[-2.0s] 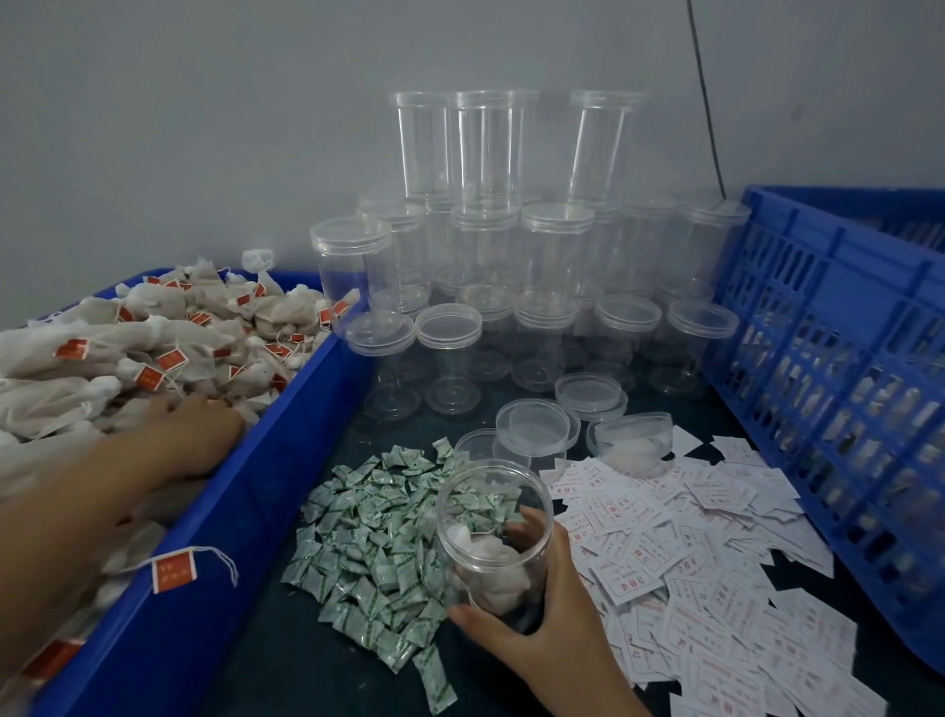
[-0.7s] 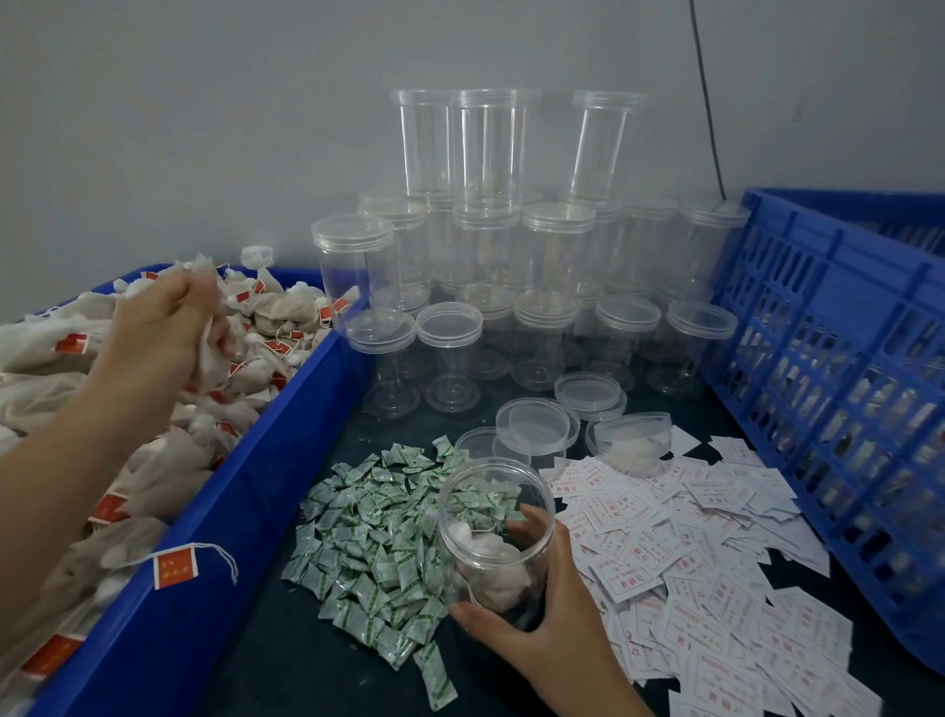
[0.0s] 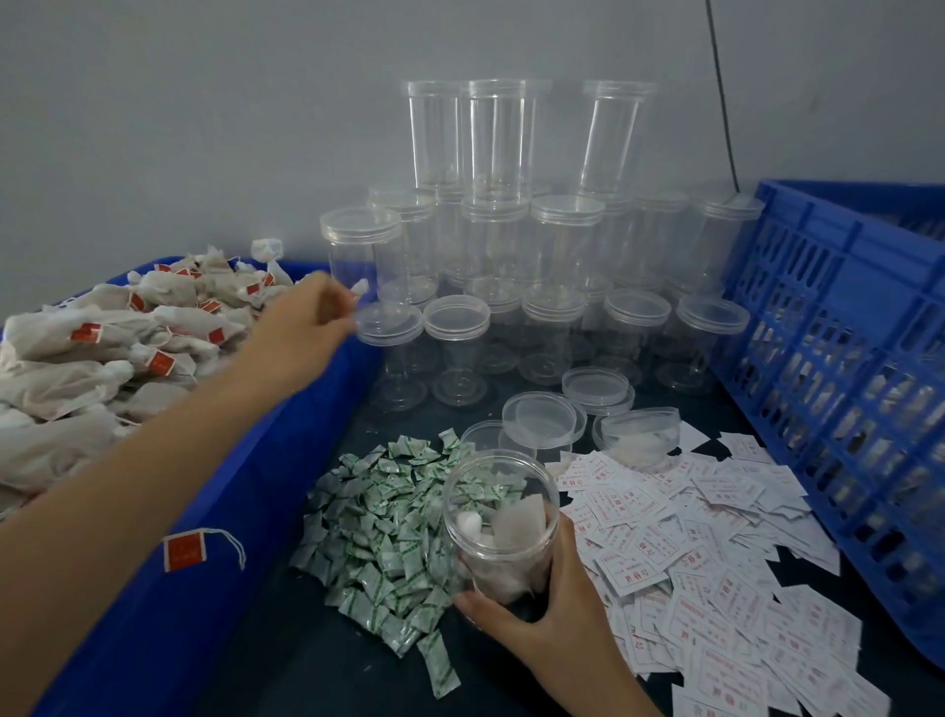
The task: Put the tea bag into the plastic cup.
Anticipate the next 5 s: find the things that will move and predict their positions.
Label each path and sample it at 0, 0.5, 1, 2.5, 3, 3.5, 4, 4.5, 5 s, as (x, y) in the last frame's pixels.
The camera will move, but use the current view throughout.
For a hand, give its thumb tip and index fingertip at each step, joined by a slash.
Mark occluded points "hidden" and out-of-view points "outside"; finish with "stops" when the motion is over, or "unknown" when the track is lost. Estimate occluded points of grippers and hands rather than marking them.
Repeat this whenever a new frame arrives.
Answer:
clear plastic cup: (502, 535) (501, 536) (502, 534) (507, 533) (512, 518) stops
white paper label: hidden hidden hidden hidden hidden hidden (611, 491) (522, 460) hidden
white cloth tea bag: hidden hidden (279, 305) (514, 524) (510, 507) stops
left hand: (354, 319)/(353, 314) (286, 399)/(278, 398) (263, 300)/(259, 311) (560, 489)/(539, 426) (569, 523)/(499, 437) (565, 525)/(499, 442) (563, 523)/(493, 442) (560, 525)/(490, 442) (562, 521)/(503, 463)
right hand: (453, 610)/(509, 501) (453, 612)/(513, 499) (453, 614)/(511, 502) (450, 622)/(515, 482) (607, 599)/(603, 555) (593, 560)/(600, 538) (632, 484)/(622, 472) (550, 438)/(542, 433) (637, 427)/(634, 409)

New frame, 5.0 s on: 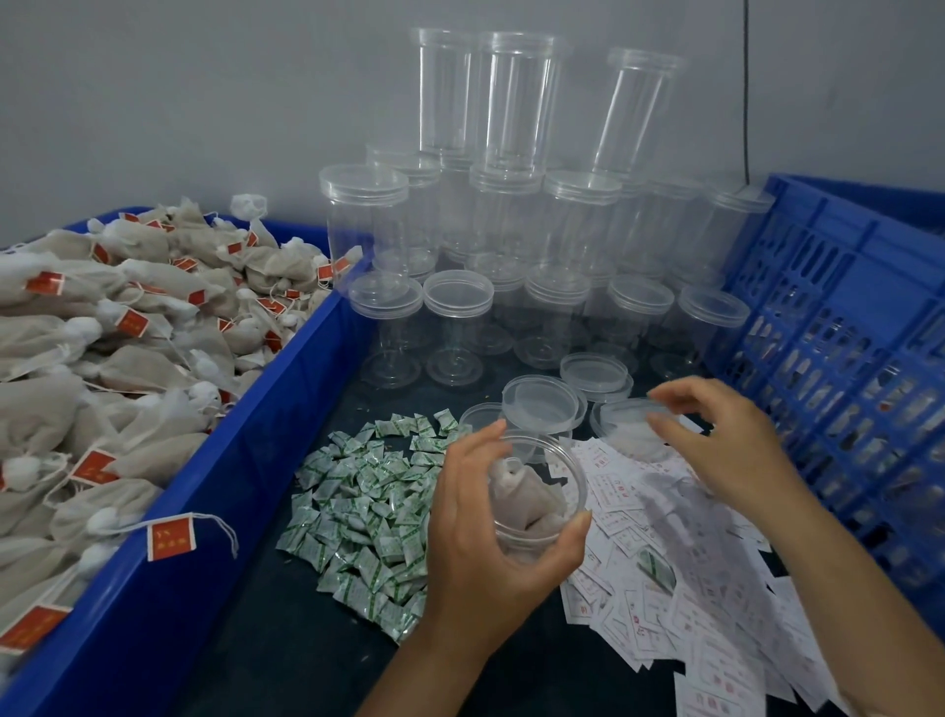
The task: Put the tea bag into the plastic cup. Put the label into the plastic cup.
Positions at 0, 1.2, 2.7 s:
clear plastic cup: (529, 506) (528, 502) (927, 263)
left hand: (582, 512)/(518, 449) (584, 518)/(514, 447) (916, 223)/(938, 212)
right hand: (647, 416)/(645, 397) (610, 411)/(623, 418) (895, 274)/(921, 226)

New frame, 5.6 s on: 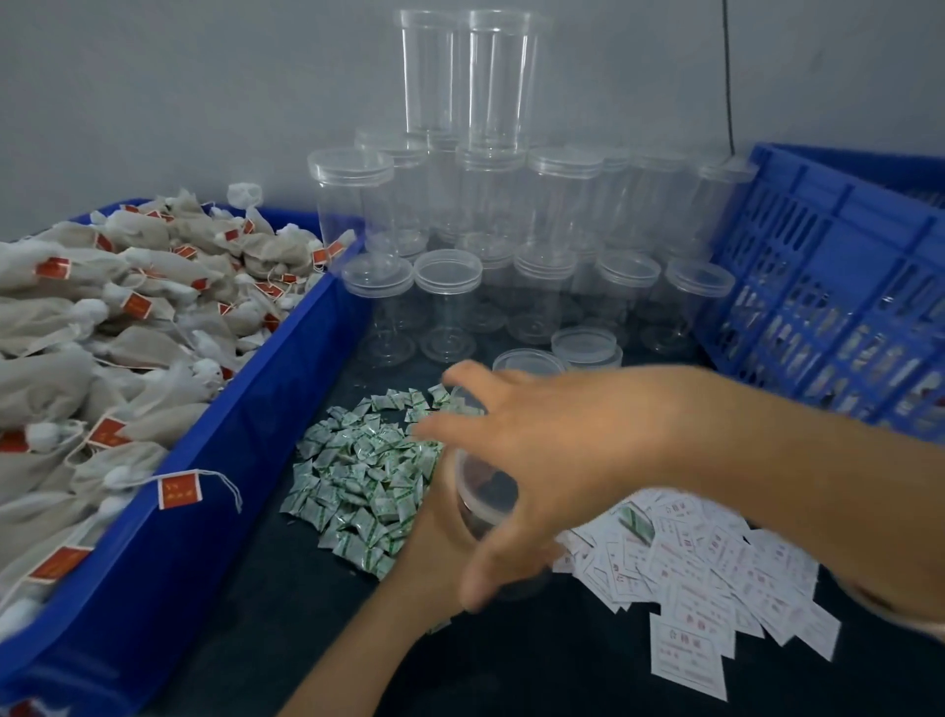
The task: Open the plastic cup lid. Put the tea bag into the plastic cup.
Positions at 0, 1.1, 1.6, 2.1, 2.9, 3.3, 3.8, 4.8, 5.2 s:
clear plastic cup: (505, 525) (522, 499) (489, 475) (491, 478) (494, 482) (492, 474) stops
clear round plastic lid: (505, 480) (574, 352) stops
white cloth tea bag: hidden hidden hidden (237, 335) (503, 438) (488, 492) (488, 494) (494, 508) (493, 508)
white cloth tea bag: hidden hidden hidden hidden hidden hidden (281, 287) (489, 469) (490, 468)
left hand: (556, 654)/(501, 503) (561, 596)/(486, 406) (296, 252)/(316, 233) (221, 323)/(228, 331) (512, 355)/(510, 354) (229, 353)/(219, 354) (296, 275)/(308, 266) (221, 350)/(221, 354) (253, 264)/(255, 249)
right hand: (471, 576)/(427, 450) (565, 415)/(551, 384) (449, 555)/(494, 427) (452, 550)/(502, 435) (453, 535)/(506, 427) (453, 539)/(505, 426) stops

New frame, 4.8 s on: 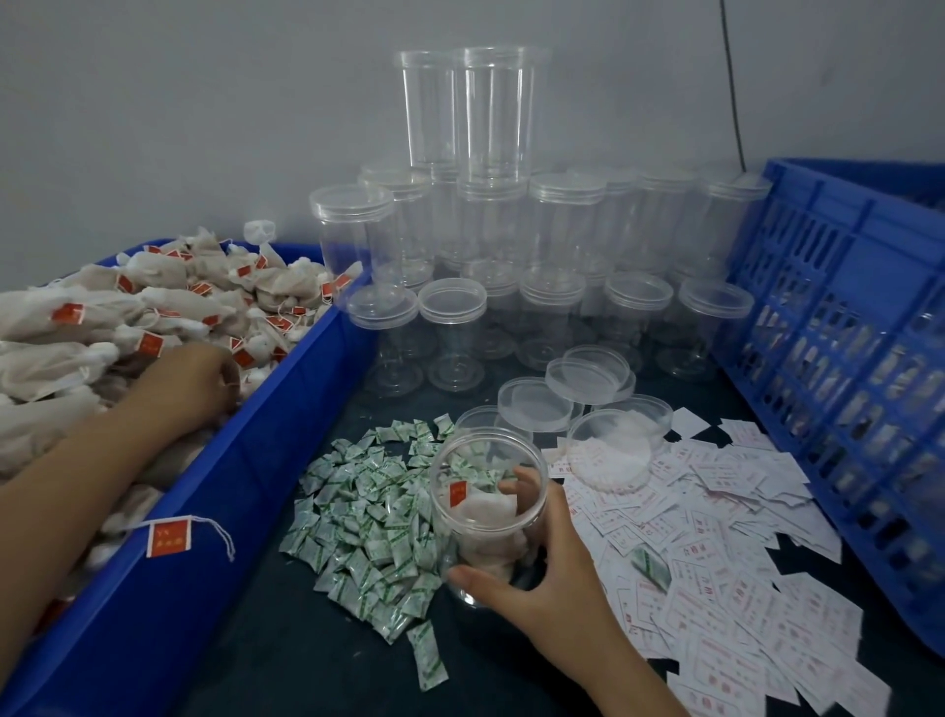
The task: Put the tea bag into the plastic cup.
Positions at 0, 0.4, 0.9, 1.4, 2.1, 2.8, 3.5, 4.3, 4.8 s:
white cloth tea bag: hidden hidden (247, 358) (475, 408) (500, 546) (502, 548) hidden hidden hidden
white cloth tea bag: hidden hidden hidden hidden (257, 372) (480, 509) (478, 513) hidden hidden
white cloth tea bag: hidden hidden hidden hidden hidden hidden (233, 333) (496, 493) (496, 492)
left hand: (227, 384)/(227, 388) (256, 300)/(258, 286) (244, 336)/(235, 357) (498, 413)/(496, 361) (245, 355)/(259, 357) (366, 297)/(363, 287) (242, 316)/(237, 348) (391, 478)/(396, 459) (403, 448)/(384, 435)

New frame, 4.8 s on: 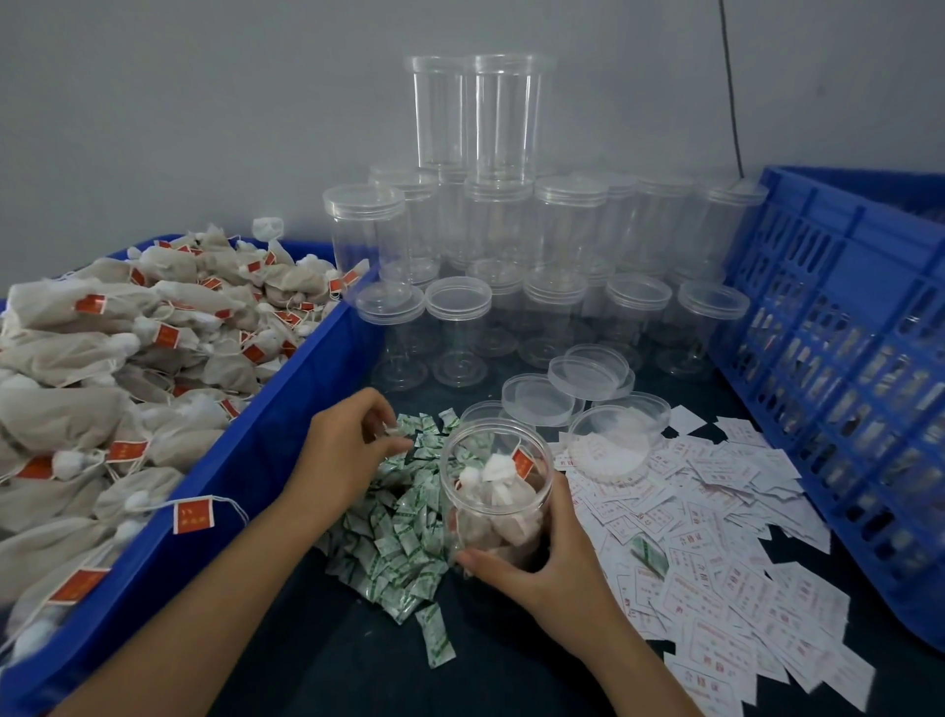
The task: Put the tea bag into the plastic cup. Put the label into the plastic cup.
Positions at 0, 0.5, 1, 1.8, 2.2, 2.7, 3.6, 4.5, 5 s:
clear plastic cup: (496, 498) (501, 498) (499, 496) (498, 498) (497, 496) (550, 425) (928, 192) hidden hidden
white paper label: hidden hidden hidden (560, 418) (490, 463) (541, 410) (915, 183) hidden hidden
small green sachet: (393, 433) (440, 460) (511, 500) (511, 501) hidden hidden hidden hidden hidden
left hand: (411, 440)/(394, 427) (552, 500)/(501, 386) (549, 518)/(491, 422) (547, 514)/(487, 419) (545, 510)/(487, 417) (619, 497)/(567, 393) (902, 254)/(902, 199) outside/(891, 205) (637, 225)/(665, 215)
right hand: (455, 562)/(505, 456) (483, 562)/(518, 454) (600, 517)/(636, 500) (577, 418)/(582, 411) (513, 464)/(486, 467) (522, 418)/(535, 335) (902, 167)/(929, 140) (836, 171)/(833, 183) (560, 145)/(581, 158)

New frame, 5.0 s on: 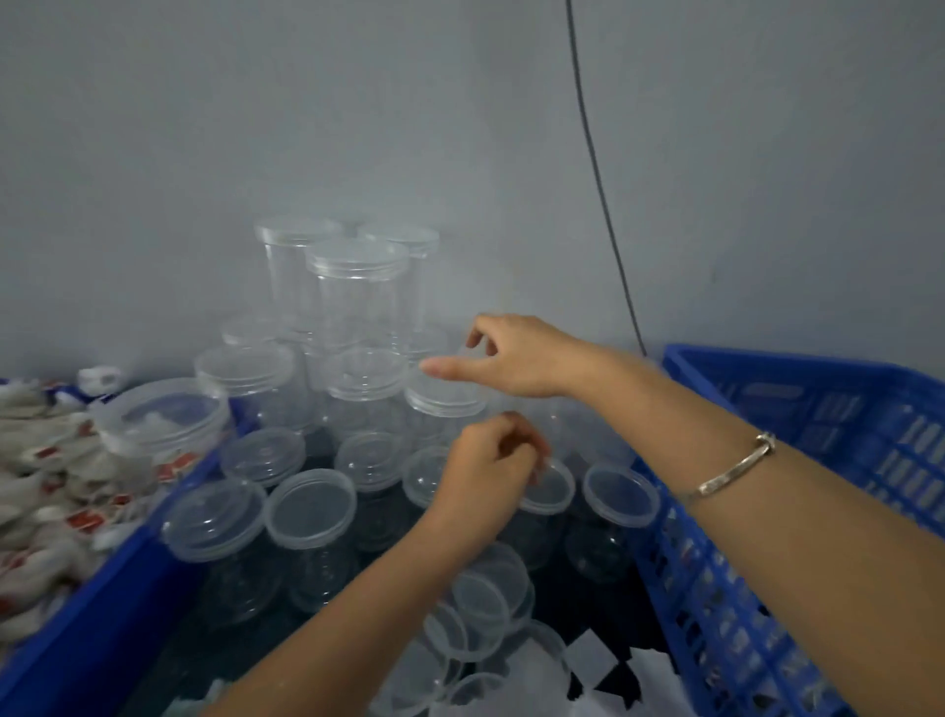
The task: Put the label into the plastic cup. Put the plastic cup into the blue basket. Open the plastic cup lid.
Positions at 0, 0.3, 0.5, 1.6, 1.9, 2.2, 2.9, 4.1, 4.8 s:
clear plastic cup: (447, 421) (449, 419) (451, 417) outside outside outside outside outside outside
clear round plastic lid: (447, 389) (451, 385) (455, 379) outside outside outside outside (412, 703) (380, 715)
left hand: (516, 455)/(545, 454) (410, 489)/(437, 496) (377, 508)/(403, 517) outside outside outside outside outside outside
right hand: (419, 363)/(462, 351) (401, 409)/(431, 354) (406, 417)/(443, 349) outside outside outside outside outside/(421, 693) outside

